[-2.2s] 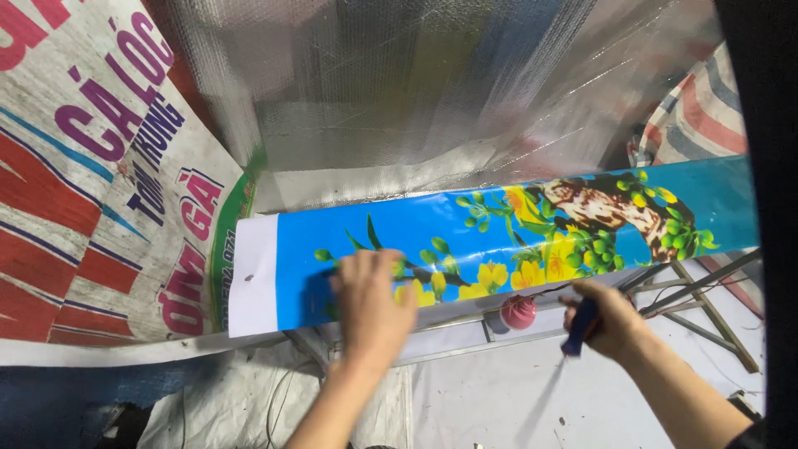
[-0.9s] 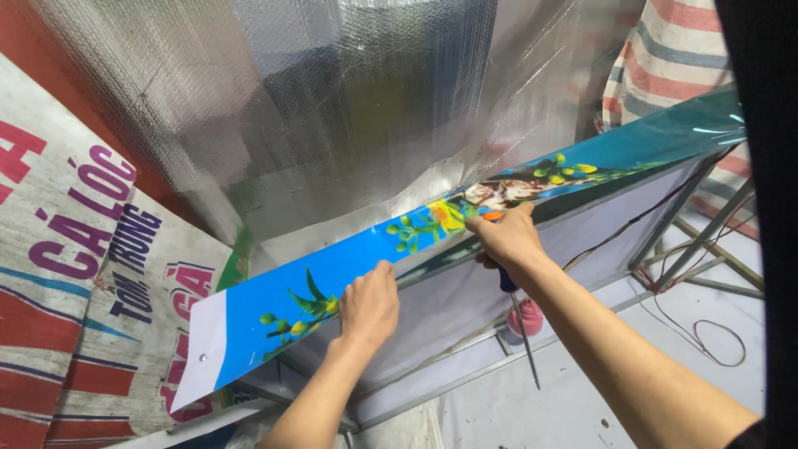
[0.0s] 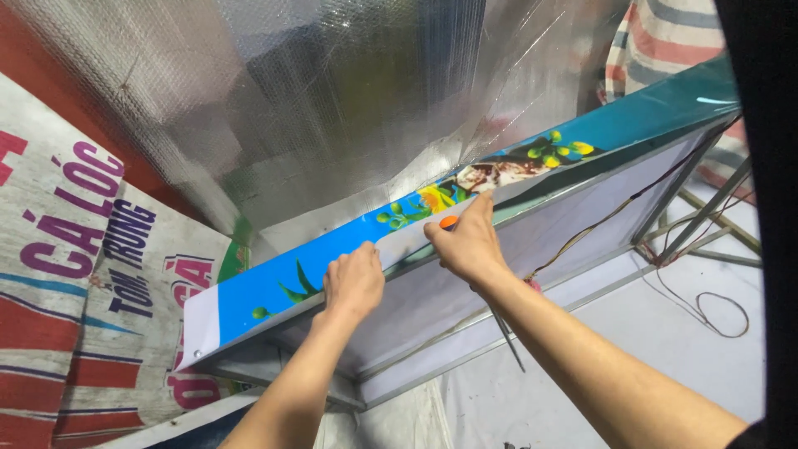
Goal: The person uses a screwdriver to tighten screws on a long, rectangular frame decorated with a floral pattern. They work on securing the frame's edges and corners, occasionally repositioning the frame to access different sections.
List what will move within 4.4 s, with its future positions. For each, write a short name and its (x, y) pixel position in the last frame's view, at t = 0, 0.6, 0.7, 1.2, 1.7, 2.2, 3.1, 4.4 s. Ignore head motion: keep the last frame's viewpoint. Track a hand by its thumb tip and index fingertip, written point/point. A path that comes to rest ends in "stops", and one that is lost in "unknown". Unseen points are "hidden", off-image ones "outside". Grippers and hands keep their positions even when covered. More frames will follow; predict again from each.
blue and orange handled screwdriver: (489, 306) (432, 297) (442, 295) (480, 285) (477, 290) (483, 305) (462, 310) outside
long blue floral banner strip: (461, 190) (464, 198) (464, 197) (466, 216) (468, 214) (464, 211) (454, 206) (438, 158)
left hand: (373, 252)/(372, 263) (376, 257)/(375, 267) (374, 258)/(376, 268) (394, 319)/(392, 282) (458, 287)/(456, 235) (444, 288)/(450, 235) (442, 293)/(446, 239) (496, 316)/(493, 261)
right hand: (428, 228)/(488, 198) (417, 301)/(448, 251) (426, 299)/(456, 250) (469, 286)/(490, 231) (467, 295)/(474, 255) (474, 311)/(475, 257) (456, 314)/(470, 266) outside

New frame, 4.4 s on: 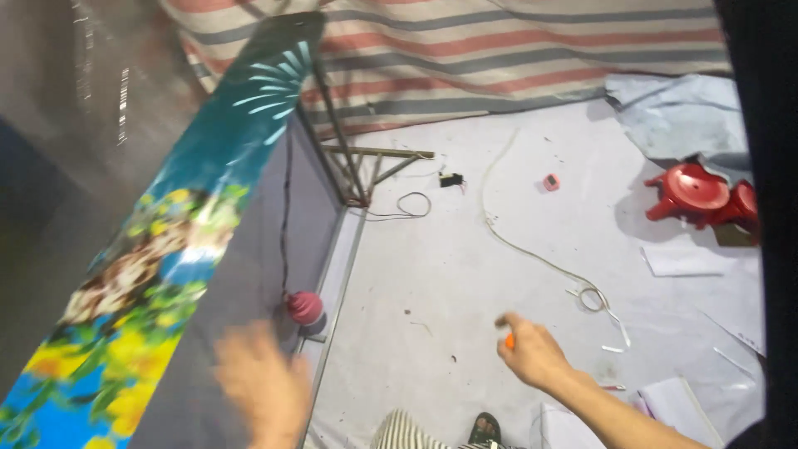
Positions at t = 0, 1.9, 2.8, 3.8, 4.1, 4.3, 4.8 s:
blue and orange handled screwdriver: (510, 342) (497, 187) (505, 174) (448, 150) (422, 139) (397, 136) (377, 129)
left hand: (302, 362)/(259, 328) (507, 180)/(503, 187) (516, 172)/(515, 186) (465, 161)/(480, 158) (407, 166)/(456, 195) (369, 185)/(382, 197) (349, 263)/(373, 273)

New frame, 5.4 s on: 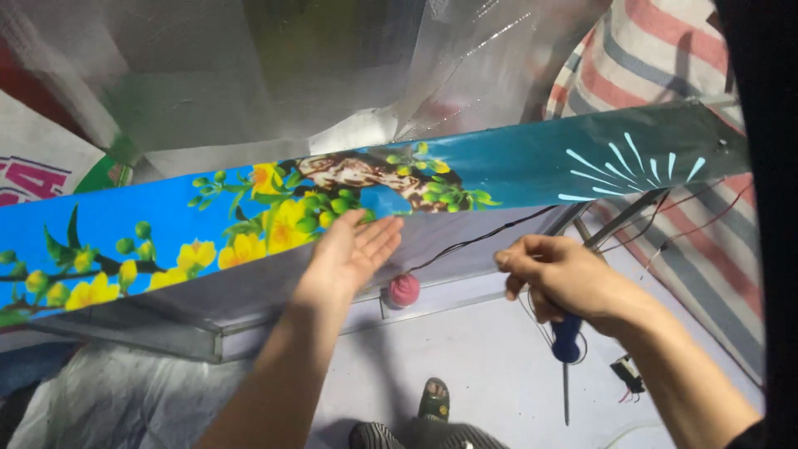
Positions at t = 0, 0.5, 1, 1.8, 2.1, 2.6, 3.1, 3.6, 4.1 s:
blue and orange handled screwdriver: (566, 350) (560, 318) (539, 291) (524, 283) (530, 286) (539, 295) (578, 315) (641, 275) (662, 264)
long blue floral banner strip: (337, 193) (339, 198) (335, 196) (325, 204) (322, 208) (331, 214) (352, 220) (366, 208) (362, 194)
left hand: (359, 209)/(372, 220) (337, 208)/(339, 213) (284, 240)/(285, 233) (293, 254)/(264, 241) (352, 227)/(273, 234) (334, 235)/(291, 253) (334, 247)/(334, 257) (362, 226)/(370, 222) (368, 215)/(377, 211)
right hand: (504, 256)/(505, 274) (480, 252)/(492, 270) (485, 204)/(490, 220) (481, 181)/(479, 198) (483, 183)/(484, 199) (482, 197)/(491, 216) (519, 221)/(528, 237) (614, 164)/(601, 185) (652, 151)/(647, 175)

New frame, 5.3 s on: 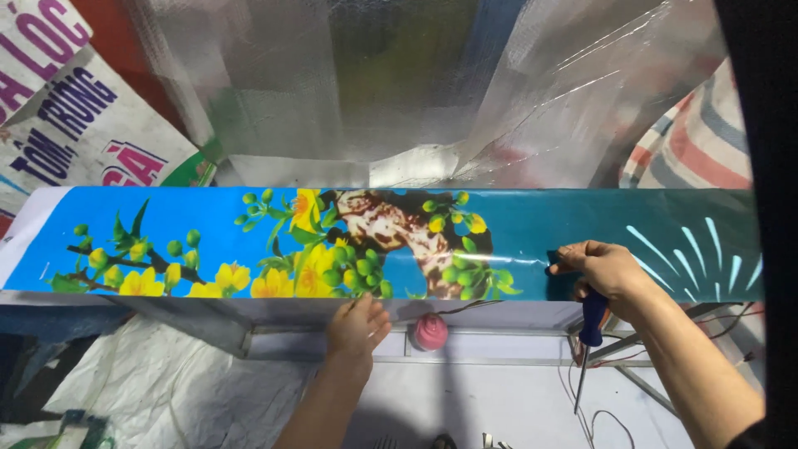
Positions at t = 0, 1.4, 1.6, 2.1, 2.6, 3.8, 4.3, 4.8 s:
blue and orange handled screwdriver: (590, 338) (552, 340) (549, 343) (644, 363) (635, 308) (614, 328) stops
long blue floral banner strip: (368, 243) (376, 236) (381, 233) (384, 234) (394, 247) (405, 246) stops
left hand: (364, 296)/(366, 299) (507, 269)/(514, 193) (505, 270)/(520, 204) (520, 289)/(535, 249) (533, 294)/(537, 256) (524, 298)/(536, 258) (524, 297)/(539, 252) (528, 298)/(542, 252)
right hand: (563, 247)/(559, 259) (545, 268)/(548, 280) (543, 274)/(545, 285) (568, 295)/(571, 305) (558, 241)/(568, 253) (564, 247)/(568, 262) stops

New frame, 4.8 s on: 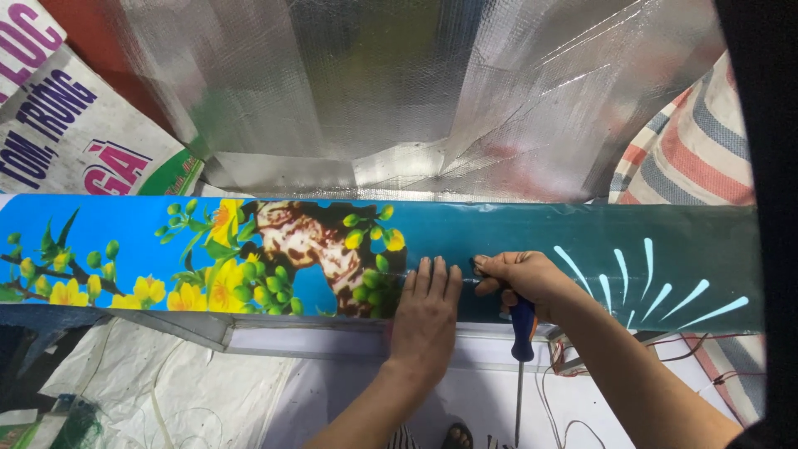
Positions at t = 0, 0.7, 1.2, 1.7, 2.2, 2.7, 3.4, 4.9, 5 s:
blue and orange handled screwdriver: (522, 353) (521, 354) (519, 353) (518, 353) (517, 355) (508, 353) (502, 346) (515, 350) (516, 349)

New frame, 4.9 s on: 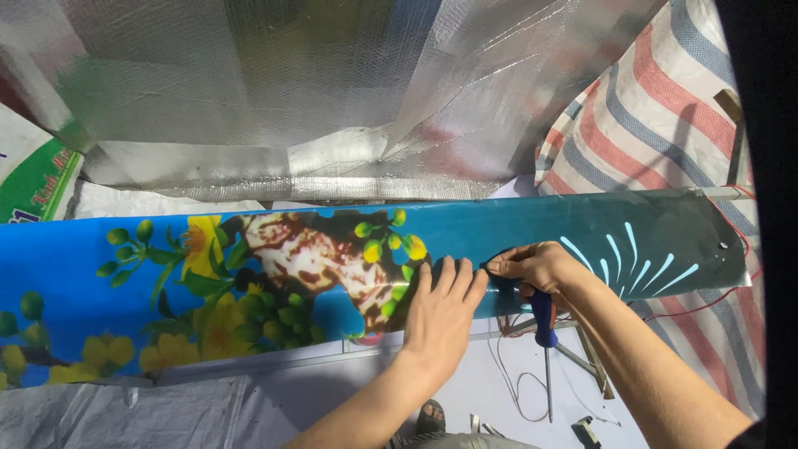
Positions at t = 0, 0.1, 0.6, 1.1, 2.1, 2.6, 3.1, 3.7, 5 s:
blue and orange handled screwdriver: (546, 339) (547, 339) (549, 339) (555, 336) (559, 335) (555, 332) (539, 331) (531, 328) (528, 329)

